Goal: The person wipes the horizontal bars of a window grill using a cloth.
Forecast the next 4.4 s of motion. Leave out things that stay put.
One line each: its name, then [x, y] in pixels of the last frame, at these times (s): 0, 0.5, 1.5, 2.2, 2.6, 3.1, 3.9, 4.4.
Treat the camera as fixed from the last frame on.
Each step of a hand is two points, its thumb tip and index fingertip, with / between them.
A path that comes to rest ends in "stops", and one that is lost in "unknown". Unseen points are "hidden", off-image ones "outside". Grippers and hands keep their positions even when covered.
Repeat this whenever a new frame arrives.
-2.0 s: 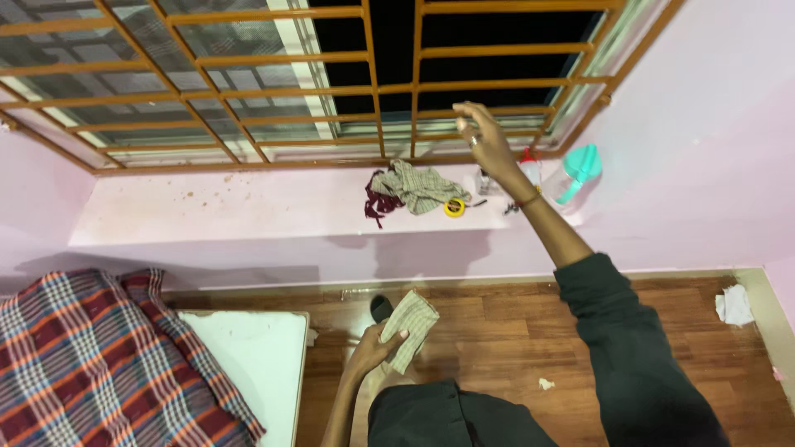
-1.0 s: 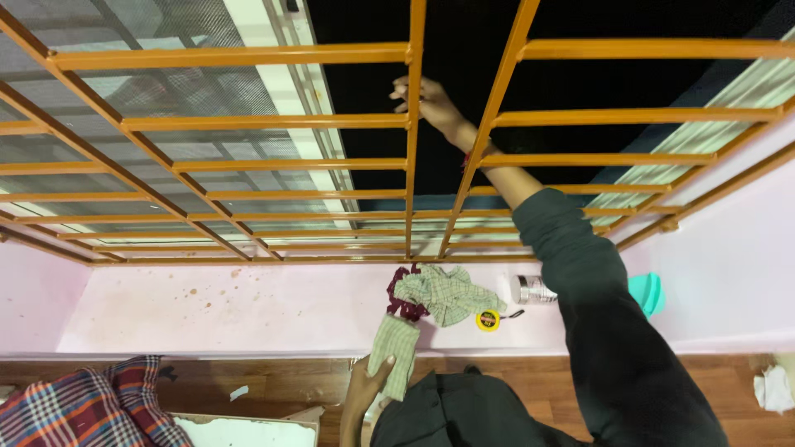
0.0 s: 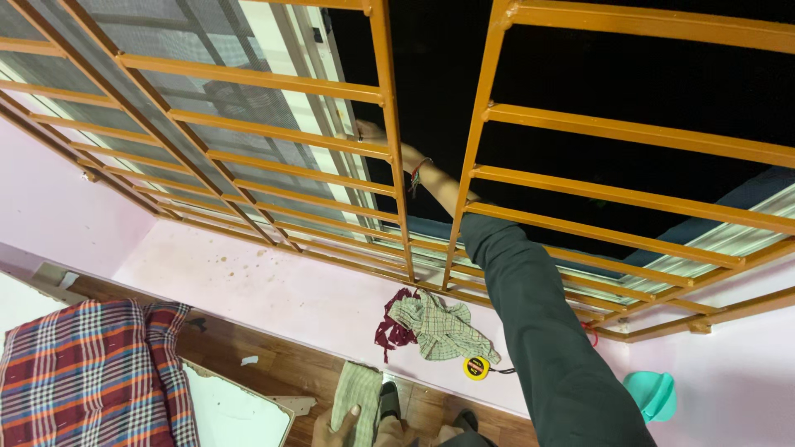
beige checked wiping cloth: [358, 400] [372, 400] [453, 363] [436, 357] [438, 353] [540, 292] [661, 127] [676, 96]
sliding glass window pane: [236, 112] [284, 117] [496, 128] [539, 149] [530, 142] [512, 97] stops
left hand: [357, 407]/[359, 403] [371, 405]/[373, 405] [450, 368]/[446, 372] [433, 361]/[427, 367] [434, 361]/[431, 362] [516, 301]/[526, 277] [637, 122]/[638, 91] [647, 80]/[666, 75]
right hand: [362, 136]/[365, 124] [367, 144]/[374, 134] [611, 173]/[601, 185] [737, 194]/[725, 207] [734, 202]/[733, 208] [595, 301]/[617, 283] [700, 127]/[728, 92] [685, 95]/[691, 53]

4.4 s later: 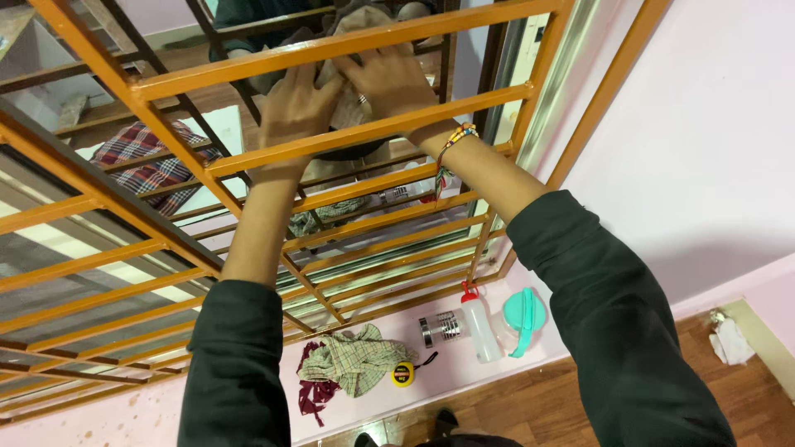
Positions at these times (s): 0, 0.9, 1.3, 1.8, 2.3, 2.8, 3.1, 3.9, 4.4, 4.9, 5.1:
beige checked wiping cloth: [354, 87] [367, 77] [396, 48] [394, 77] [413, 110] [426, 90] [423, 115] [405, 145] stops
left hand: [325, 83]/[332, 75] [343, 94]/[366, 69] [356, 61]/[386, 37] [374, 83]/[384, 57] [375, 130]/[401, 94] [375, 128]/[409, 102] [382, 134]/[413, 113] [392, 161]/[400, 141] [395, 230]/[399, 215] [387, 164]/[395, 147] [387, 172]/[404, 152]
right hand: [363, 83]/[338, 51] [399, 75]/[381, 49] [430, 58]/[425, 42] [387, 141]/[391, 114] [392, 193]/[400, 166] [401, 146]/[419, 118] [402, 146]/[446, 115] [412, 155]/[421, 145] [417, 154]/[422, 147] [414, 158]/[424, 150] [410, 164]/[430, 150]

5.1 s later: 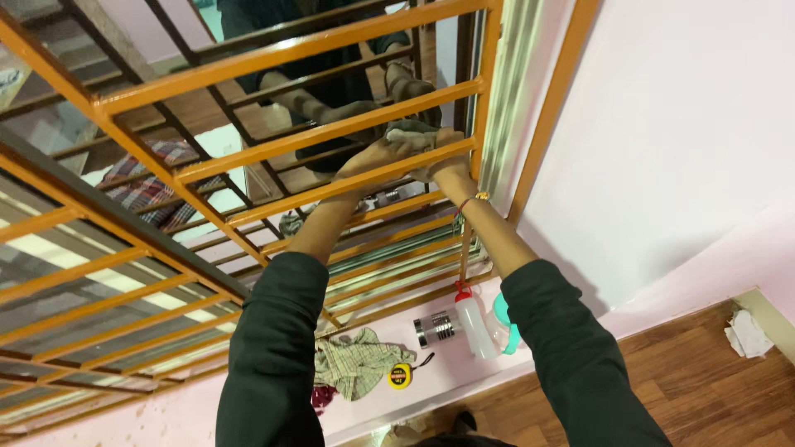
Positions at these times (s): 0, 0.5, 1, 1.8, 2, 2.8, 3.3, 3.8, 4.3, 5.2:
beige checked wiping cloth: [414, 147] [425, 148] [437, 131] [416, 174] [424, 136] [386, 133] [361, 148] [362, 175] [343, 194] [336, 149]
left hand: [401, 166]/[416, 147] [391, 168]/[421, 154] [412, 142]/[435, 123] [402, 159]/[420, 152] [398, 146]/[424, 130] [386, 158]/[405, 134] [356, 152]/[368, 137] [345, 178]/[350, 166] [375, 252]/[371, 228] [349, 202]/[343, 198]
right hand: [422, 160]/[439, 147] [418, 191]/[419, 178] [414, 216]/[416, 182] [405, 197]/[415, 192] [401, 181]/[414, 175] [395, 168]/[409, 146] [376, 171]/[386, 154] [369, 192]/[376, 181] [359, 206]/[366, 195] [351, 189]/[357, 176]

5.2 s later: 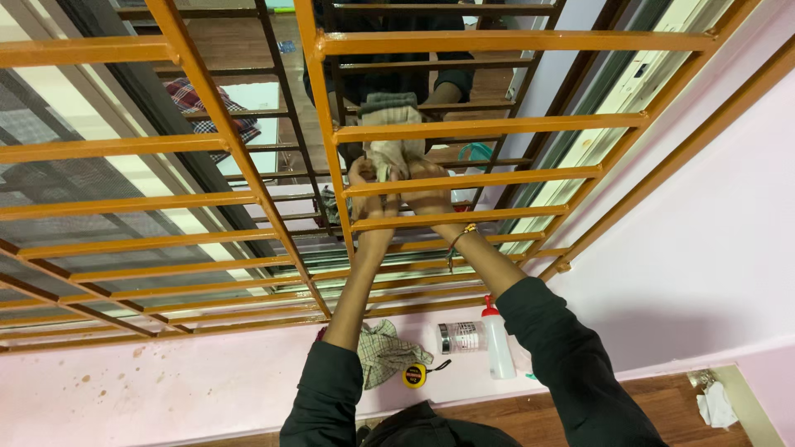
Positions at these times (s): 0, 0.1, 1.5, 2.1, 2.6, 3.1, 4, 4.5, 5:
beige checked wiping cloth: [393, 143] [391, 157] [386, 193] [376, 171] [369, 168] [344, 173] [310, 185] [319, 193] [318, 197]
left hand: [394, 200]/[386, 193] [395, 198]/[386, 197] [398, 210]/[394, 210] [394, 210]/[385, 208] [355, 245]/[350, 230] [358, 215]/[355, 215] [346, 207]/[334, 209] [341, 216]/[334, 219] [317, 202]/[299, 195]
right hand: [396, 186]/[404, 174] [396, 193]/[403, 181] [399, 204]/[400, 193] [387, 197]/[396, 196] [369, 195]/[381, 186] [358, 208]/[362, 183] [344, 209]/[330, 187] [326, 184]/[322, 166] [331, 197]/[321, 185]

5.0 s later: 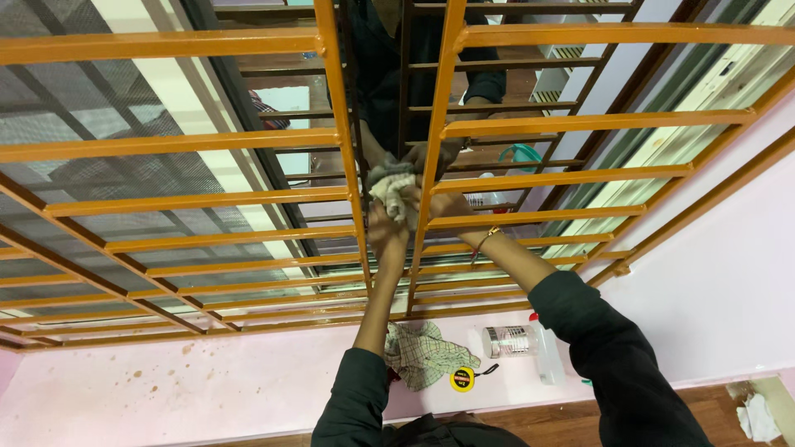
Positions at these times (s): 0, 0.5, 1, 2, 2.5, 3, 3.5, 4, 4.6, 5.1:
beige checked wiping cloth: [395, 197] [398, 189] [397, 182] [401, 188] [418, 207] [407, 190] [379, 191] [373, 179] [345, 197] [349, 184]
left hand: [390, 202]/[372, 196] [400, 211]/[397, 207] [382, 200]/[397, 190] [397, 200]/[404, 211] [399, 214]/[400, 214] [403, 214]/[398, 192] [396, 223]/[394, 193] [401, 221]/[381, 213] [393, 226]/[372, 221] [391, 231]/[379, 236]
right hand: [412, 197]/[402, 185] [410, 186]/[404, 179] [418, 191]/[408, 176] [433, 193]/[438, 192] [432, 199]/[430, 189] [431, 201]/[429, 184] [403, 193]/[391, 178] [386, 184]/[380, 172] [377, 191]/[362, 184] [383, 192]/[368, 178]

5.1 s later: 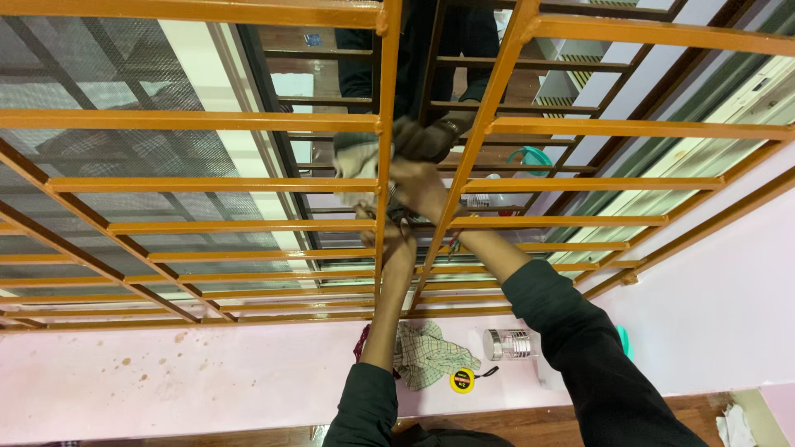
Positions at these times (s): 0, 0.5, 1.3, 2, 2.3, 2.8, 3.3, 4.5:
beige checked wiping cloth: [360, 176] [359, 178] [357, 197] [401, 213] [405, 211] [399, 226] [404, 225] [361, 193]
left hand: [398, 226]/[386, 231] [406, 222]/[380, 221] [413, 220]/[398, 216] [387, 257]/[386, 243] [362, 256]/[356, 239] [387, 222]/[374, 187] [388, 218]/[376, 203] [360, 207]/[348, 203]
right hand: [396, 187]/[383, 171] [388, 190]/[385, 175] [388, 195]/[379, 188] [410, 206]/[407, 201] [413, 206]/[410, 202] [417, 221]/[408, 215] [417, 218]/[405, 206] [387, 205]/[380, 202]

